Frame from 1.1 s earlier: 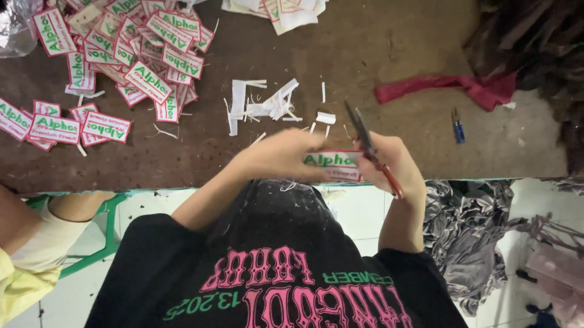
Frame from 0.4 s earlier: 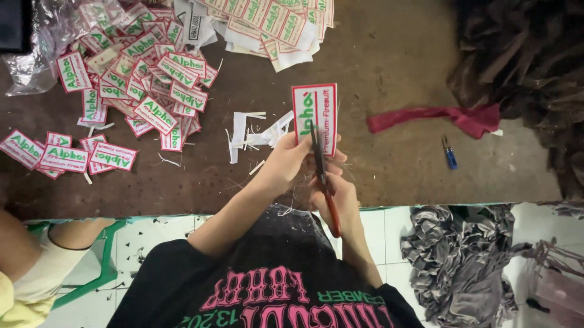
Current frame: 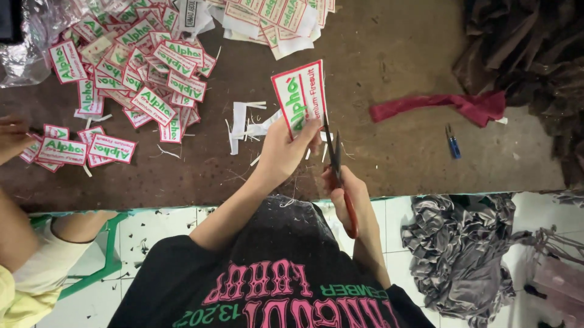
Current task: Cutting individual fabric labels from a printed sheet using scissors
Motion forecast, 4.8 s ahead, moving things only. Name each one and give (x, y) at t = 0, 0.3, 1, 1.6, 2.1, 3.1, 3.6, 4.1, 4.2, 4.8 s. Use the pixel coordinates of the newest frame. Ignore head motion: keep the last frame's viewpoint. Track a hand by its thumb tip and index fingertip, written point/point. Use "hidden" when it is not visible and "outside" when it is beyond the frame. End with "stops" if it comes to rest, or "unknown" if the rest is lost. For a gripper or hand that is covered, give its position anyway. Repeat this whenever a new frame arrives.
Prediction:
red-bordered Alpha fabric label: (302, 99) (303, 104) (310, 112) (310, 116) (319, 116) (313, 125) (313, 133) (312, 136) (313, 137) (316, 144)
left hand: (317, 121)/(318, 131) (324, 129)/(321, 132) (324, 138)/(323, 139) (324, 144)/(324, 146) (329, 129)/(324, 120) (326, 137)/(324, 139) (327, 144)/(327, 143) (326, 148)/(326, 147) (327, 147)/(329, 144) (325, 143)/(325, 141)
right hand: (336, 189)/(322, 177) (342, 190)/(322, 181) (338, 194)/(324, 185) (338, 197)/(315, 187) (337, 190)/(319, 186) (336, 192)/(316, 182) (344, 196)/(313, 182) (343, 199)/(317, 193) (339, 198)/(320, 198) (338, 196)/(319, 190)

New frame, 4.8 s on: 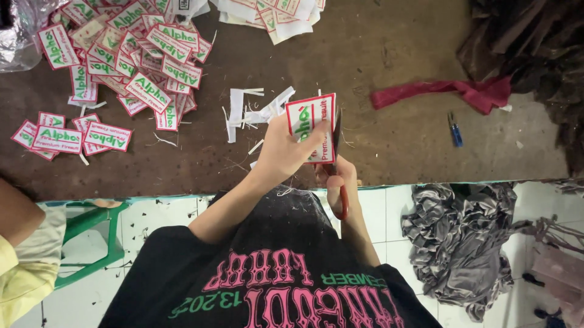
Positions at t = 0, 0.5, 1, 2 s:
red-bordered Alpha fabric label: (313, 129) (315, 137) (312, 142) (309, 139)
left hand: (323, 128)/(322, 126) (325, 136)/(326, 132) (322, 116)/(320, 115) (308, 117)/(312, 115)
right hand: (335, 182)/(316, 177) (333, 173)/(315, 176) (325, 173)/(317, 179) (354, 168)/(322, 179)

